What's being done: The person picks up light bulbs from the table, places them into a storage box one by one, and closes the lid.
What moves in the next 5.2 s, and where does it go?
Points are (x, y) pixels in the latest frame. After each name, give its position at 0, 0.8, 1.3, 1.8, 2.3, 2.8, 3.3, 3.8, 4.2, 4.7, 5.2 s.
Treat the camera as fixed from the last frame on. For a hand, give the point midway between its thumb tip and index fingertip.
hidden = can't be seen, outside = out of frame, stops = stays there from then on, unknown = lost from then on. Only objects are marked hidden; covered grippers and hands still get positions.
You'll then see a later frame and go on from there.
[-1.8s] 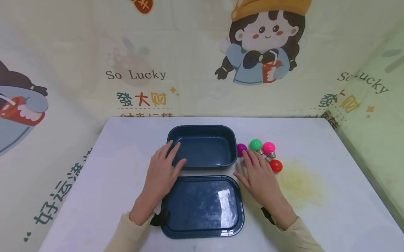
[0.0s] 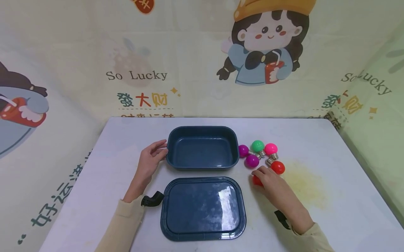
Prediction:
red light bulb: (258, 180) (252, 172) (245, 165) (235, 157) (224, 151) (219, 152) (217, 151) (216, 152) (219, 149) (227, 145) (227, 145)
right hand: (255, 185) (247, 176) (241, 170) (230, 161) (219, 154) (215, 155) (214, 155) (212, 154) (216, 153) (227, 151) (237, 153)

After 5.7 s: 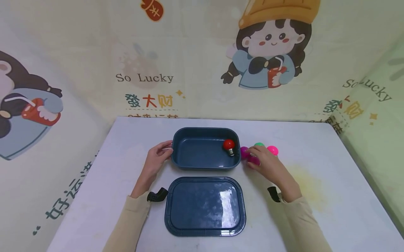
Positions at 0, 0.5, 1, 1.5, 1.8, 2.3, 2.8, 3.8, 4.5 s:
purple light bulb: (254, 160) (254, 162) (253, 162) (253, 160) (254, 157) (251, 153) (243, 148) (223, 152) (218, 154)
right hand: (247, 160) (251, 165) (249, 166) (250, 163) (251, 161) (247, 156) (238, 152) (219, 156) (214, 157)

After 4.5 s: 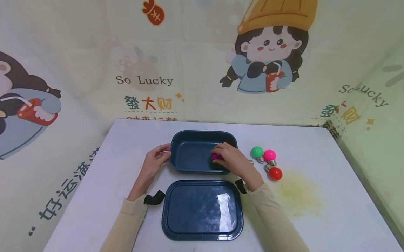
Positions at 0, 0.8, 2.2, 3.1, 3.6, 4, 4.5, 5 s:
right hand: (212, 159) (210, 160) (220, 158) (238, 159) (243, 162) stops

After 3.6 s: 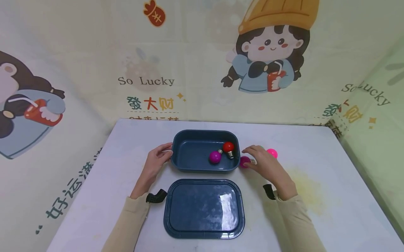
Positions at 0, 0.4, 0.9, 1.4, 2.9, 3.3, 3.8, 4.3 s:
purple light bulb: (245, 162) (245, 162) (245, 161) (247, 159) (233, 153) (226, 154) (221, 158) (219, 159)
right hand: (245, 161) (244, 162) (244, 163) (245, 162) (232, 155) (224, 157) (220, 161) (217, 161)

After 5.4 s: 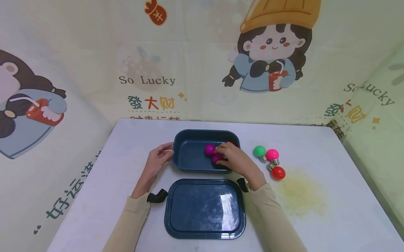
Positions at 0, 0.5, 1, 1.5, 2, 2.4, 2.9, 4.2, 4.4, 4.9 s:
green light bulb: (260, 152) (260, 152) (260, 152) (260, 152) (260, 152) (260, 152) (258, 150) (254, 150) (251, 150) (245, 150)
right hand: (216, 161) (222, 158) (235, 156) (243, 156) (250, 156) (254, 154) (258, 154) (253, 153) (251, 153) (244, 152)

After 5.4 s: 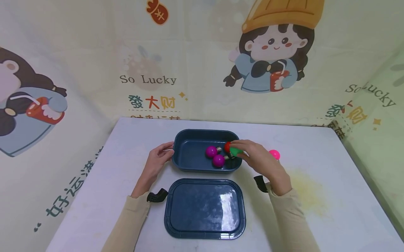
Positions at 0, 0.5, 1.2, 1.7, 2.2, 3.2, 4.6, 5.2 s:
green light bulb: (235, 152) (227, 157) (221, 159) (219, 160) (219, 164) stops
right hand: (234, 153) (225, 161) (219, 163) (217, 164) (219, 164) (241, 162) (269, 174) (271, 176)

